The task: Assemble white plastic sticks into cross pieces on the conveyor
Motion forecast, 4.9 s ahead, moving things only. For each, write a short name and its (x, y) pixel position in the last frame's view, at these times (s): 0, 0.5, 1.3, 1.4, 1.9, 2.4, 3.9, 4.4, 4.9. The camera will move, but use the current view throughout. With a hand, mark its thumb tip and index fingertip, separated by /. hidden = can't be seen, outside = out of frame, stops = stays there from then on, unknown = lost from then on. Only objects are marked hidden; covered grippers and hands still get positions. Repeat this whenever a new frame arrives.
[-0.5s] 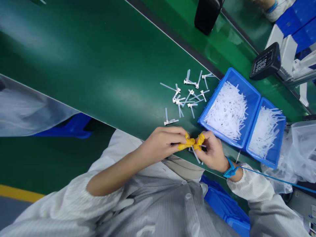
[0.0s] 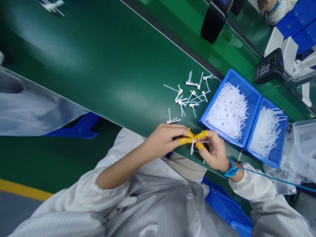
white plastic cross piece: (193, 142) (194, 141) (192, 141) (191, 140) (191, 138) (193, 117) stops
left hand: (192, 137)/(191, 141) (192, 140)/(192, 139) (192, 142)/(191, 141) (192, 141)/(191, 141) (189, 139)/(191, 138) (184, 128)/(186, 116) (196, 154)/(200, 153) (196, 149)/(201, 150) (196, 149)/(201, 149)
right hand: (197, 145)/(197, 139) (198, 145)/(197, 138) (200, 145)/(197, 140) (200, 144)/(197, 140) (198, 148)/(200, 137) (230, 143)/(233, 136) (226, 128)/(220, 122) (226, 128)/(217, 122) (223, 127)/(216, 123)

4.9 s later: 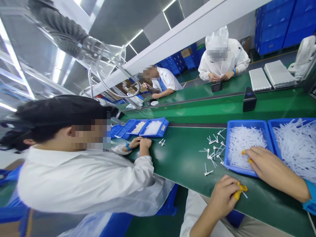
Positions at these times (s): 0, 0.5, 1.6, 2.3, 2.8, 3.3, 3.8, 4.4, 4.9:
white plastic cross piece: (244, 193) (244, 193) (238, 197) (238, 192) (238, 192) (238, 193) (237, 193) (237, 193) (233, 187)
thin white plastic stick: hidden hidden (240, 193) (245, 186) (243, 187) (241, 189) (240, 189) hidden hidden
left hand: (241, 192)/(247, 191) (238, 190)/(244, 191) (237, 198)/(235, 190) (234, 190)/(236, 186) (235, 191)/(237, 186) (234, 188)/(237, 179) (235, 190)/(236, 177) (233, 190)/(236, 178) (231, 189)/(231, 185)
right hand: (252, 159)/(244, 158) (251, 157)/(243, 157) (241, 196)/(240, 198) (248, 194)/(240, 182) (246, 194)/(238, 187) (242, 191)/(235, 190) (244, 197)/(232, 188) (240, 193)/(235, 197) (242, 191)/(233, 185)

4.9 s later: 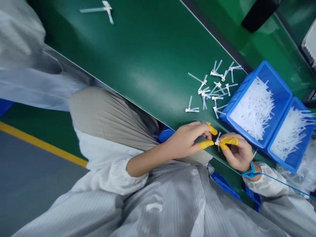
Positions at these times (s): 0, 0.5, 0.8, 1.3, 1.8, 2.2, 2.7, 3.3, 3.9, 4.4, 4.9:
white plastic cross piece: (218, 142) (215, 144) (212, 143) (210, 143) (209, 143) (209, 145) (209, 144) (209, 141) (210, 143) (212, 147) (211, 147)
left hand: (211, 141)/(213, 138) (214, 147)/(215, 143) (214, 149)/(210, 146) (209, 144)/(208, 139) (210, 147)/(205, 145) (210, 148)/(206, 147) (208, 145)/(206, 147) (208, 143)/(210, 143) (208, 144)/(207, 146) (209, 147)/(209, 145) (208, 147)/(207, 145)
right hand: (223, 147)/(223, 143) (219, 148)/(220, 142) (217, 148)/(216, 142) (216, 146)/(215, 144) (216, 147)/(217, 148) (217, 150)/(223, 151) (217, 150)/(223, 150) (217, 149)/(218, 144) (216, 149)/(215, 136) (216, 147)/(215, 135) (215, 147)/(214, 138)

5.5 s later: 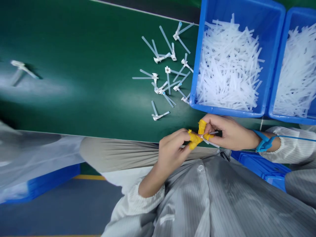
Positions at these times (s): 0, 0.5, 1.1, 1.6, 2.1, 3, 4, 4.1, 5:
white plastic cross piece: (201, 137) (200, 138) (201, 141) (143, 91) stops
white plastic cross piece: (19, 66) (19, 66) (19, 66) (19, 66) (100, 98) (196, 135) (202, 130) (203, 129) (198, 130)
left hand: (198, 139)/(195, 143) (196, 140)/(195, 138) (197, 144)/(199, 141) (116, 121)/(103, 107) (42, 83)/(42, 70) (197, 143)/(197, 138) (199, 128)/(208, 126) (200, 129)/(208, 125) (193, 135)/(196, 131)
right hand: (205, 137)/(201, 134) (208, 139)/(198, 130) (206, 137)/(199, 129) (206, 135)/(199, 130) (204, 138)/(193, 134) (206, 136)/(199, 136) (230, 105)/(222, 97) (232, 103)/(223, 94) unknown

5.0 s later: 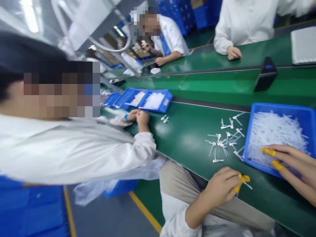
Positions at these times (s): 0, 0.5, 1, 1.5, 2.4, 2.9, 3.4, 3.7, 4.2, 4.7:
thin white plastic stick: hidden (283, 159) (251, 184) (252, 180) (254, 181) (253, 183) (252, 181) (250, 179) (253, 179) (256, 178)
left hand: (240, 186)/(243, 184) (234, 180)/(244, 177) (245, 184)/(249, 181) (244, 180)/(250, 179) (242, 178)/(244, 180) (240, 175)/(243, 179) (241, 176)/(248, 174) (242, 176)/(249, 170) (242, 176)/(250, 169) (243, 178)/(247, 170)

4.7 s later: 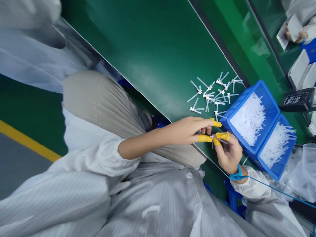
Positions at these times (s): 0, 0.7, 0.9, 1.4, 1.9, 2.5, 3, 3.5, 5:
left hand: (210, 138)/(217, 133) (211, 140)/(213, 136) (211, 139)/(214, 133) (211, 142)/(215, 132) (209, 140)/(213, 134) (208, 140)/(211, 135) (206, 138)/(210, 137) (207, 138)/(210, 135) (205, 135)/(207, 139)

